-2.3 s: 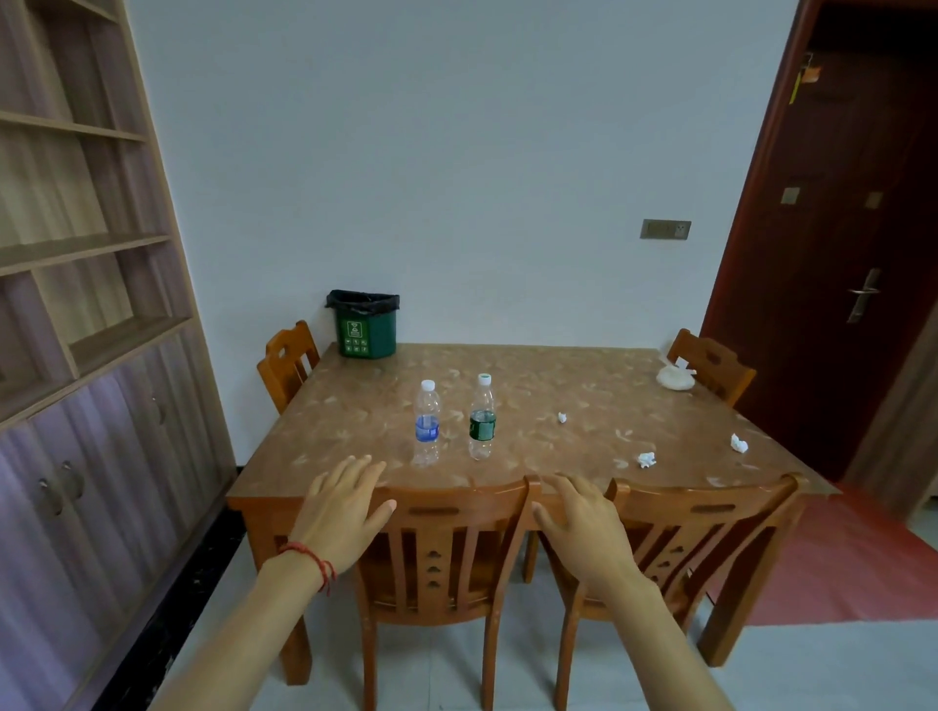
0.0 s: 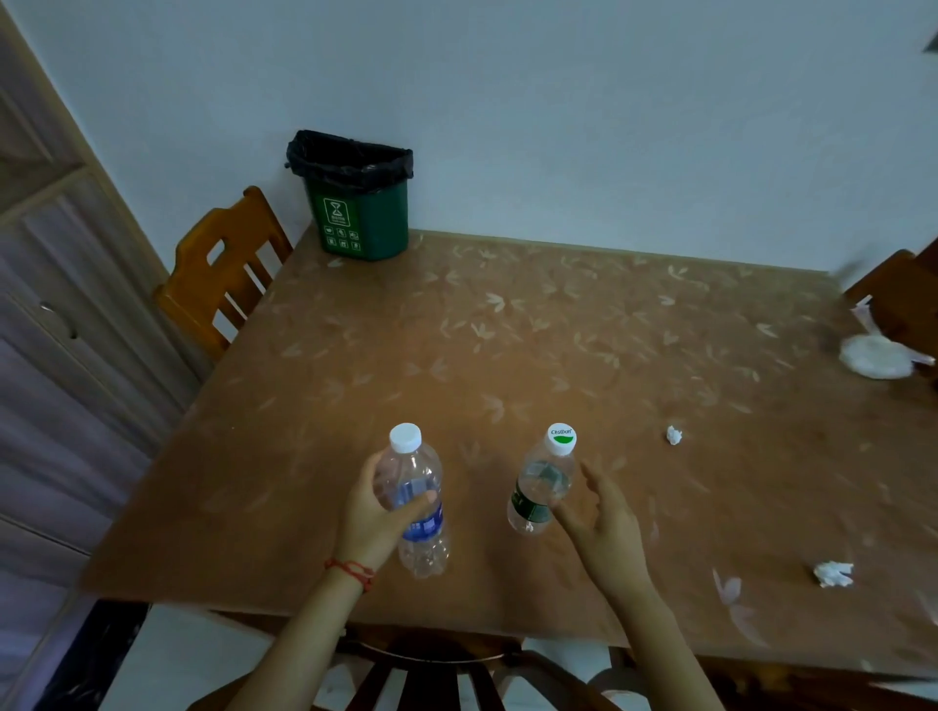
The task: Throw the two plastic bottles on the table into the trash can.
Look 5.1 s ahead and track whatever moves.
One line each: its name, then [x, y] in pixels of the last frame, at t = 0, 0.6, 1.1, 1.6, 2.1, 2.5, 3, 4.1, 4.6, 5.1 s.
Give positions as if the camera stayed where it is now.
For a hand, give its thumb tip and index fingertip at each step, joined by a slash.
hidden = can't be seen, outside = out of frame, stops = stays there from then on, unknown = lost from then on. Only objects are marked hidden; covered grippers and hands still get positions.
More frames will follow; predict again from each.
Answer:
clear plastic bottle with blue label: [416, 503] [385, 521] [233, 551] outside outside hidden outside outside outside outside
clear plastic bottle with green label: [541, 482] [519, 491] [424, 477] [187, 570] outside outside outside outside outside [2, 252]
left hand: [437, 497]/[407, 448] [394, 495]/[365, 457] [223, 513]/[193, 486] outside outside unknown
right hand: [550, 497]/[578, 458] [519, 472]/[529, 457] [427, 449]/[427, 439] [180, 541]/[171, 512] outside outside outside outside outside [34, 245]/[53, 240]

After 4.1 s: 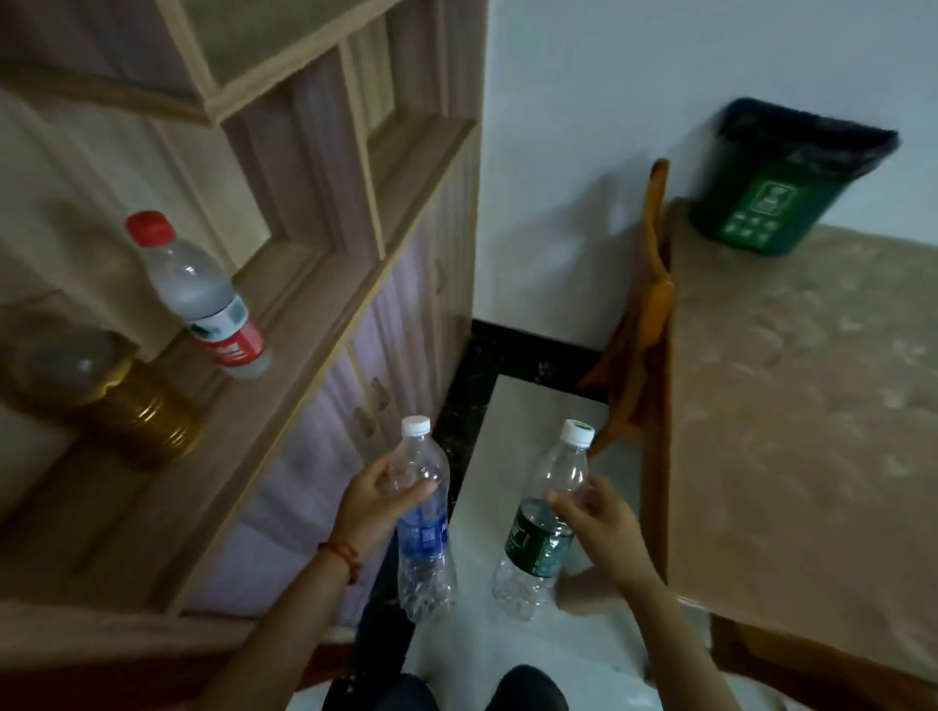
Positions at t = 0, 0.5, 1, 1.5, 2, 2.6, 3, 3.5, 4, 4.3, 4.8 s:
clear plastic bottle with blue label: [422, 520] [483, 395] [523, 284] [542, 186] [581, 144] [660, 150] [686, 161] [691, 150] [700, 143] [708, 136] [750, 120]
clear plastic bottle with green label: [544, 523] [586, 408] [617, 286] [623, 188] [650, 149] [719, 163] [762, 162] [850, 133] [824, 149] [808, 162] [808, 162]
left hand: [433, 483]/[420, 459] [496, 352]/[485, 333] [544, 229]/[530, 208] [557, 125]/[556, 107] [603, 80]/[597, 76] [692, 85]/[698, 80] [720, 97]/[730, 95] [726, 77]/[736, 89] [734, 73]/[742, 79] [739, 64]/[749, 73] [784, 42]/[783, 55]
right hand: [546, 494]/[562, 486] [595, 361]/[607, 367] [632, 229]/[637, 223] [635, 118]/[638, 123] [666, 79]/[666, 85] [750, 85]/[750, 96] [798, 76]/[795, 103] [881, 56]/[865, 89] [830, 81]/[835, 108] [799, 107]/[837, 122] [729, 178]/[765, 182]

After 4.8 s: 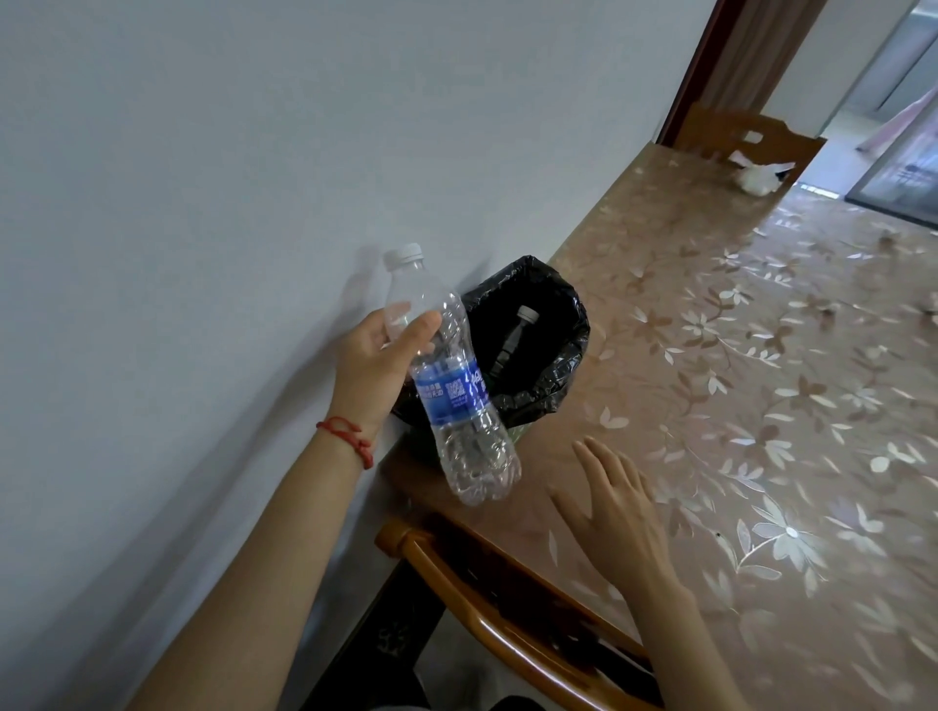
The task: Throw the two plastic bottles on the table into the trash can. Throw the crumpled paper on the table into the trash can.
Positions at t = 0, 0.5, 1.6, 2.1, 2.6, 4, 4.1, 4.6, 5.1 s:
clear plastic bottle with blue label: [447, 381] [464, 293] [433, 364] [433, 364] [433, 364] hidden hidden hidden hidden
left hand: [446, 314]/[423, 303] [461, 251]/[408, 232] [537, 447]/[522, 393] [577, 529]/[584, 472] [717, 616]/[730, 558] outside outside outside outside
right hand: [549, 489]/[576, 445] [546, 514]/[567, 465] [571, 518]/[598, 477] [645, 585]/[689, 554] outside outside outside unknown

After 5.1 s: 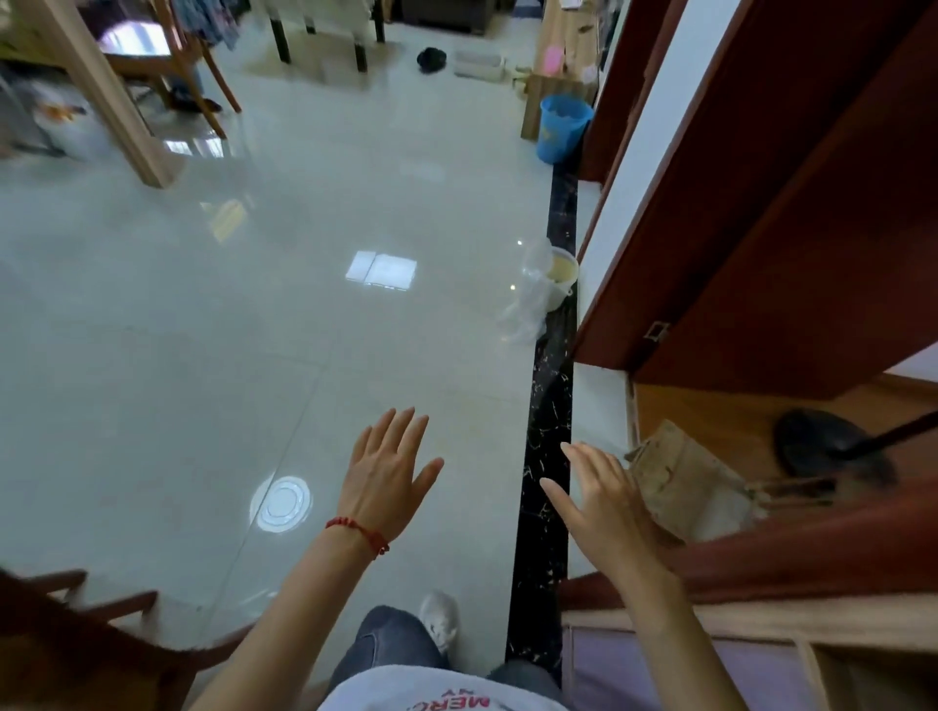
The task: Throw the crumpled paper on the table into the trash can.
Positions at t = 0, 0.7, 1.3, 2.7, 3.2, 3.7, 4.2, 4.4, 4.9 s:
left hand: [437, 459]/[419, 418] [439, 283]/[411, 285] [363, 298]/[338, 326] outside outside outside outside outside outside
right hand: [543, 477]/[561, 440] [515, 285]/[522, 266] [426, 267]/[414, 248] [26, 209]/[16, 199] outside outside outside outside outside

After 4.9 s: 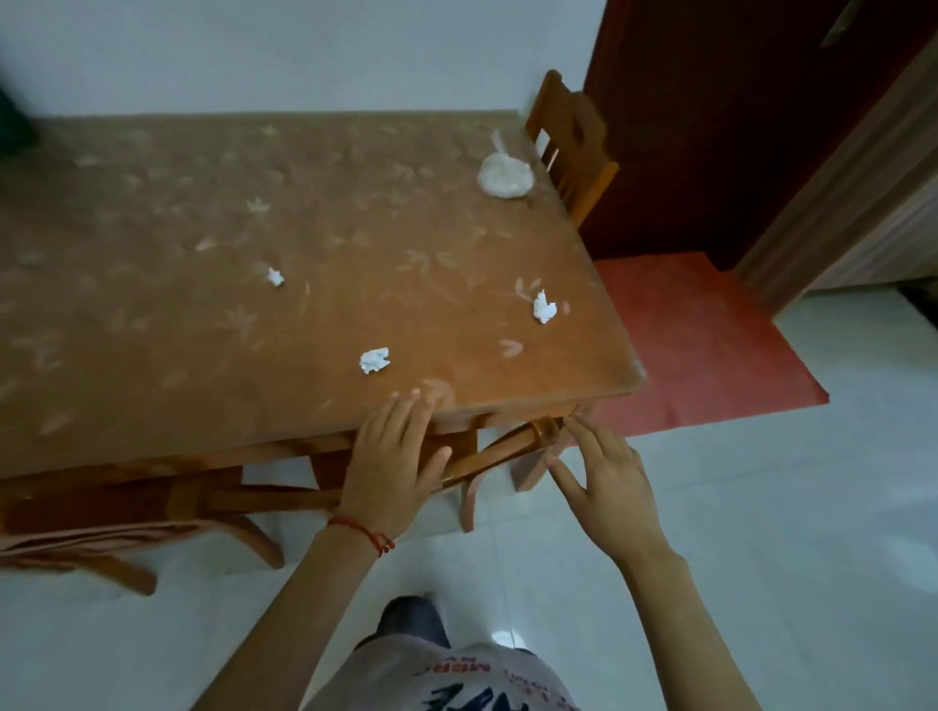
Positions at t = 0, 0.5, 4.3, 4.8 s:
larger crumpled white paper ball: [375, 359] [375, 359] [181, 371] [142, 375]
small crumpled white paper ball: [276, 277] [276, 277] [265, 288] [218, 304]
left hand: [451, 445]/[430, 412] [403, 376]/[384, 345] [166, 374]/[170, 372] [138, 364]/[138, 366]
right hand: [546, 454]/[563, 420] [502, 370]/[512, 341] [258, 287]/[256, 287] [209, 305]/[205, 293]

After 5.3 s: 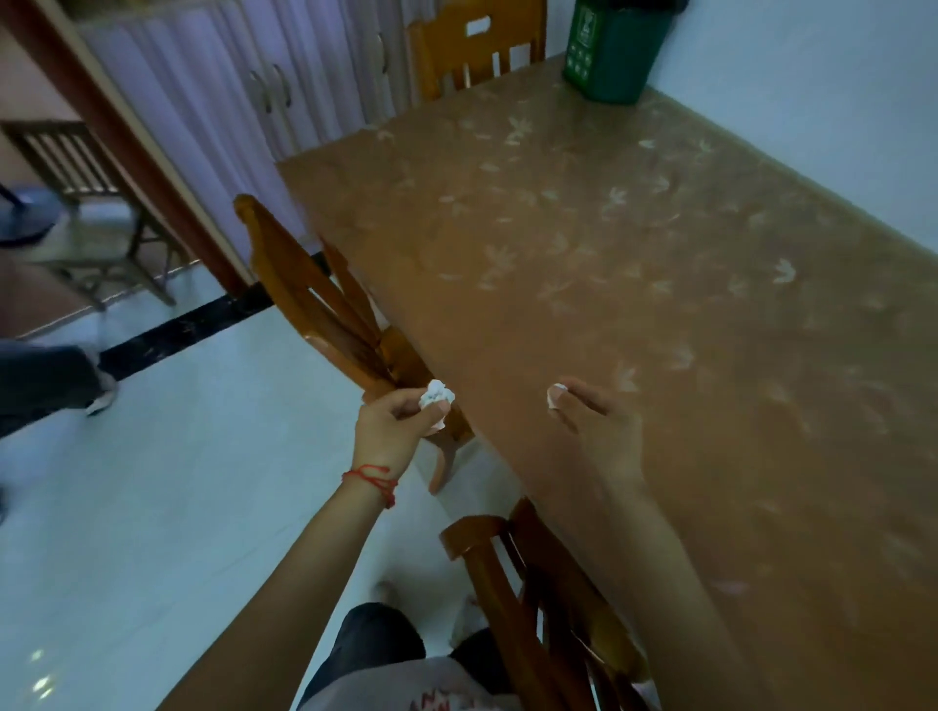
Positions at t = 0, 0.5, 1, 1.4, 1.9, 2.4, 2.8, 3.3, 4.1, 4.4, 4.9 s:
larger crumpled white paper ball: [437, 399] [206, 466] outside outside outside outside [22, 91] [124, 43] [257, 13] [311, 1] outside
small crumpled white paper ball: [555, 394] [324, 418] [62, 465] [77, 336] [74, 212] [69, 142] [98, 83] [159, 36] [267, 27] [333, 12] outside
left hand: [445, 397]/[440, 390] [221, 465]/[216, 463] outside outside outside outside [29, 91]/[26, 85] [131, 45]/[129, 40] [264, 18]/[258, 10] [318, 6]/outside outside
right hand: [550, 389]/[551, 381] [322, 412]/[310, 408] [64, 458]/[41, 454] [69, 331]/[71, 323] [68, 210]/[73, 212] [66, 140]/[70, 139] [97, 83]/[97, 76] [163, 42]/[151, 28] [268, 28]/[270, 22] [333, 8]/[338, 11] outside

